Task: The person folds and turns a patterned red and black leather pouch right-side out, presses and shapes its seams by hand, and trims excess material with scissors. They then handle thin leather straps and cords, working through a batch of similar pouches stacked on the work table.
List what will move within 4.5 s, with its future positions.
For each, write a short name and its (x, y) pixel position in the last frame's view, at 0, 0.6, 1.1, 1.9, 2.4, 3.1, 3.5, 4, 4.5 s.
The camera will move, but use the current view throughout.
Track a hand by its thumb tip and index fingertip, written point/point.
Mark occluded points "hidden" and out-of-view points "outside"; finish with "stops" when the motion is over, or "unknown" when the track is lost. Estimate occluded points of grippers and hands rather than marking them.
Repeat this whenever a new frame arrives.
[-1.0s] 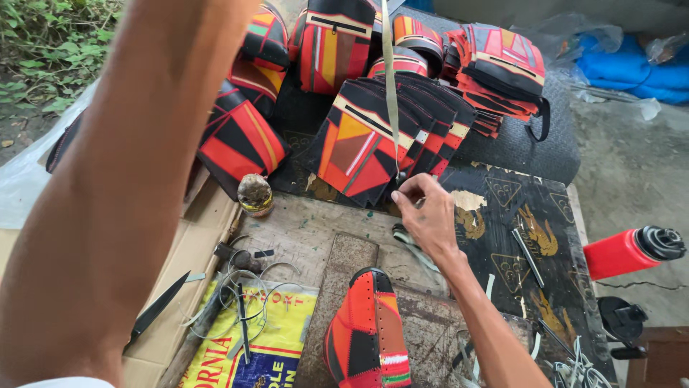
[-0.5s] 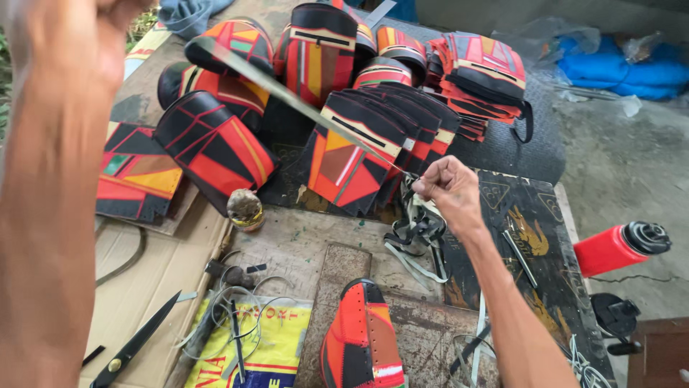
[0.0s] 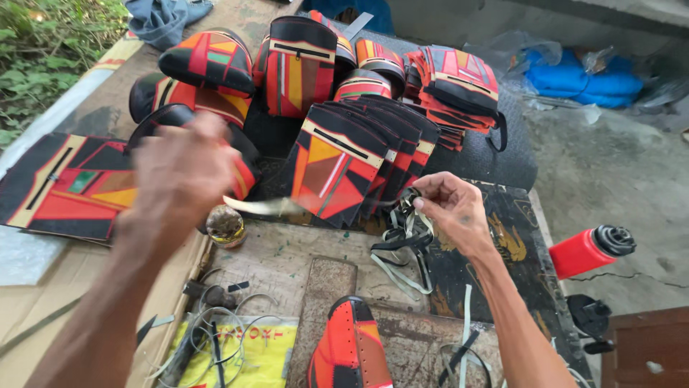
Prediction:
long black leather strap with pale underside: (285, 206) (399, 205) (385, 189) (376, 179) (396, 219) outside outside outside outside
left hand: (229, 154)/(211, 147) (399, 212)/(398, 194) (352, 196)/(350, 191) (340, 175)/(328, 177) (211, 240)/(217, 229) outside/(114, 374) (306, 346)/(321, 329) (292, 323)/(304, 316) (364, 302)/(336, 242)
right hand: (415, 205)/(416, 187) (410, 209)/(407, 196) (467, 196)/(463, 195) (402, 187)/(404, 190) (559, 218)/(554, 214) outside outside/(396, 387) outside outside

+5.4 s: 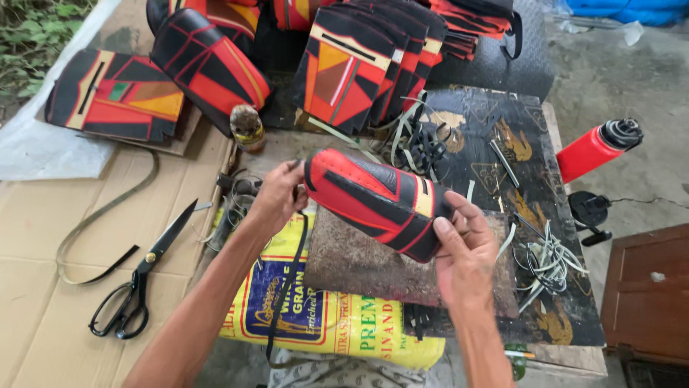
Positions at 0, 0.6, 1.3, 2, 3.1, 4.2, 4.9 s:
red and black patterned pouch with punched holes: (377, 203) (377, 240) (356, 235) (352, 235) (353, 239) (366, 246) (372, 245)
long black leather strap with pale underside: (291, 272) (279, 314) (271, 342) (267, 350) (266, 357) (376, 259) (378, 263)
left hand: (304, 165)/(306, 171) (335, 251)/(338, 242) (381, 261)/(381, 261) (385, 263)/(381, 263) (387, 270)/(386, 264) (351, 260)/(346, 255) (358, 261)/(354, 255)
right hand: (437, 225)/(447, 199) (414, 250)/(423, 230) (415, 256)/(406, 226) (416, 253)/(400, 230) (414, 261)/(401, 237) (426, 266)/(423, 235) (425, 268)/(428, 243)

